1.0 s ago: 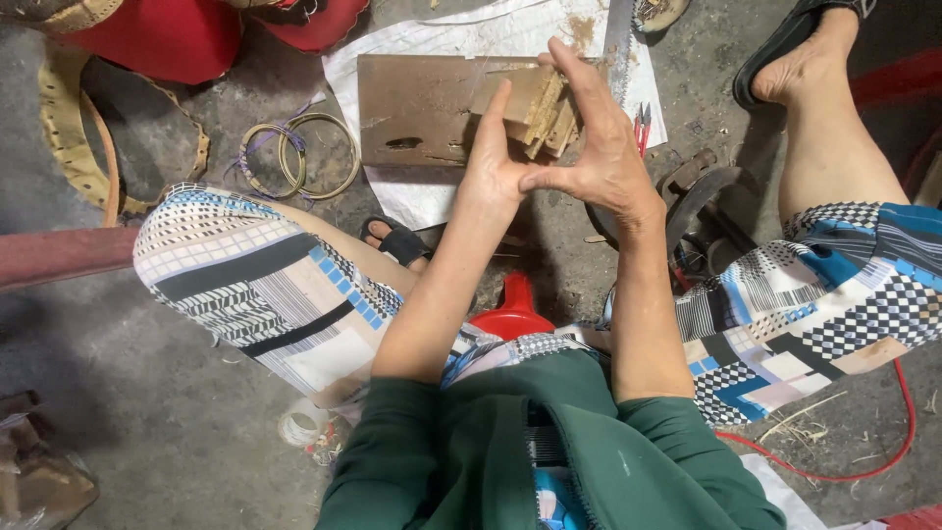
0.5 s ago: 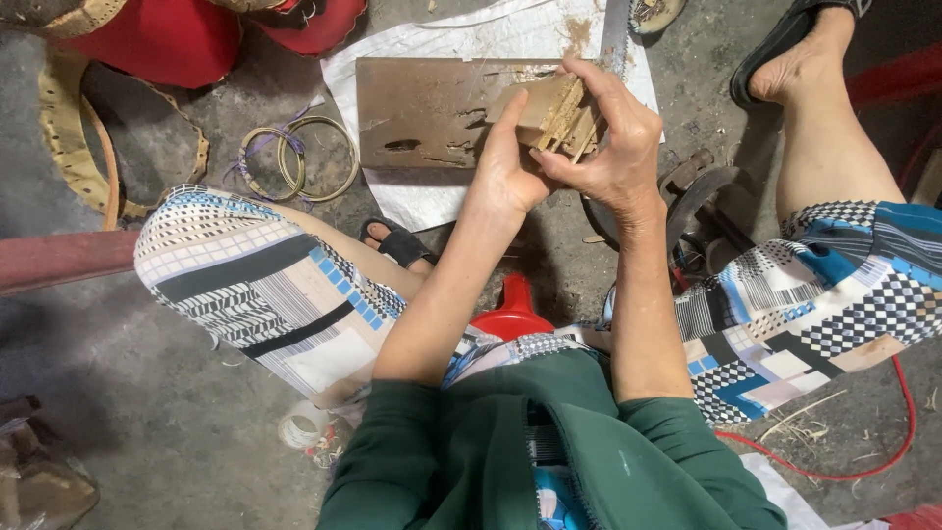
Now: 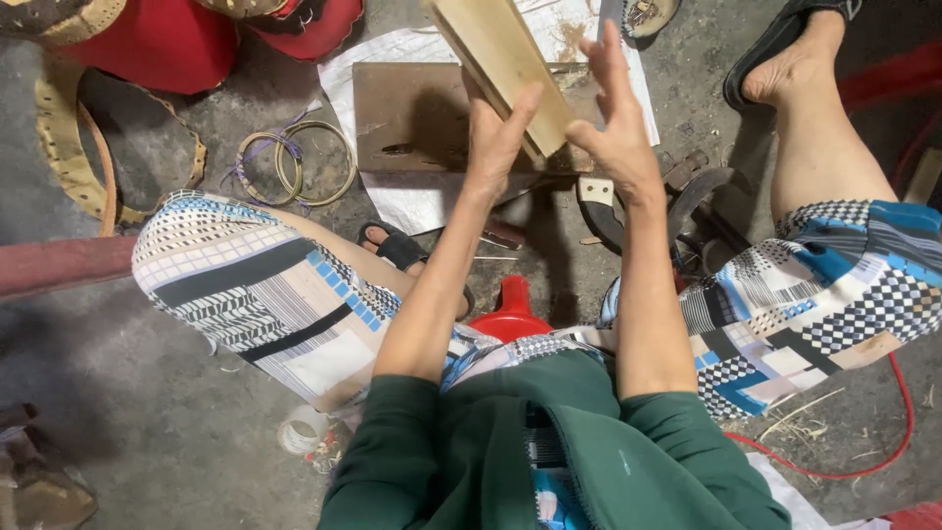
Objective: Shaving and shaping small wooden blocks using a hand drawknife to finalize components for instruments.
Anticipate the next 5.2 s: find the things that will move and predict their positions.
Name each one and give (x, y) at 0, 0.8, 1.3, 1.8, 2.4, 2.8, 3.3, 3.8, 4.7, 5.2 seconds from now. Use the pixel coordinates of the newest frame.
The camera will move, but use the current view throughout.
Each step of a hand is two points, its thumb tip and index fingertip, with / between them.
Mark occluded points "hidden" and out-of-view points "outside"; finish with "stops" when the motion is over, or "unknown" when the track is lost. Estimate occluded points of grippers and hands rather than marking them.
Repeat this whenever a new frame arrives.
stack of pale wooden slats: (500, 66) (538, 102) (517, 110) (526, 104) (486, 98) (450, 114) (429, 114) (418, 115) (423, 101) (431, 83)
brown wooden slat: hidden hidden hidden hidden hidden hidden hidden (480, 101) (497, 108) (495, 116)
left hand: (540, 92)/(491, 98) (553, 134)/(525, 90) (490, 83)/(532, 86) (492, 94)/(520, 99) (470, 67)/(476, 78) (458, 96)/(439, 106) (429, 113)/(413, 116) (413, 124)/(399, 123) (423, 113)/(395, 110) (421, 88)/(418, 103)
right hand: (570, 135)/(607, 25) (529, 145)/(579, 53) (610, 101)/(605, 47) (564, 141)/(594, 38) (528, 140)/(559, 80) (499, 153)/(511, 140) (504, 153)/(508, 118) (533, 132)/(525, 137) (550, 138)/(547, 153) (550, 146)/(547, 162)

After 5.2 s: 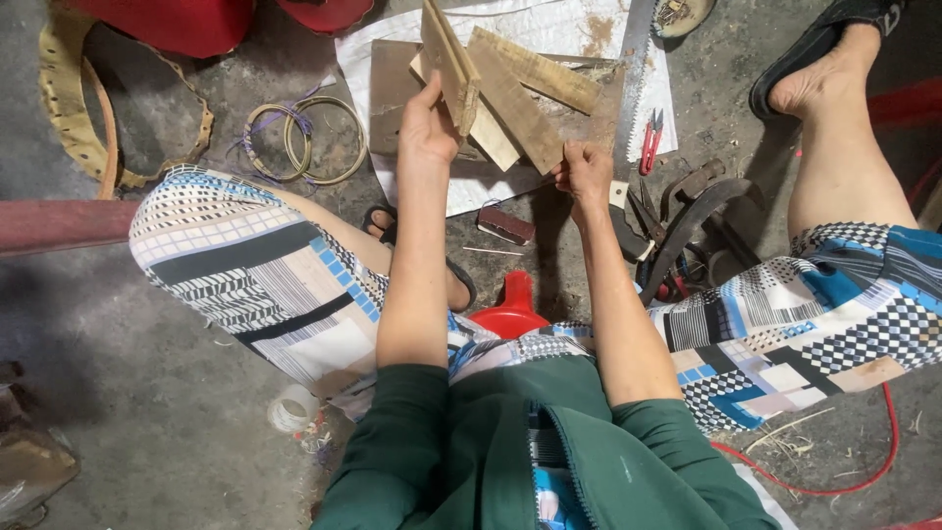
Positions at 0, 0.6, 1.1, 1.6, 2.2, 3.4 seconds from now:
brown wooden slat: (514, 105) (561, 63) (522, 76) (572, 105) (557, 106) (809, 21)
left hand: (440, 70)/(435, 85) (440, 81)/(430, 70) (458, 73)/(425, 55) (571, 113)/(579, 76) (523, 40)/outside (573, 87)/(574, 75)
right hand: (568, 140)/(563, 156) (594, 111)/(593, 111) (558, 131)/(554, 134) (597, 119)/(574, 128) (561, 185)/(555, 175) (744, 63)/(808, 55)

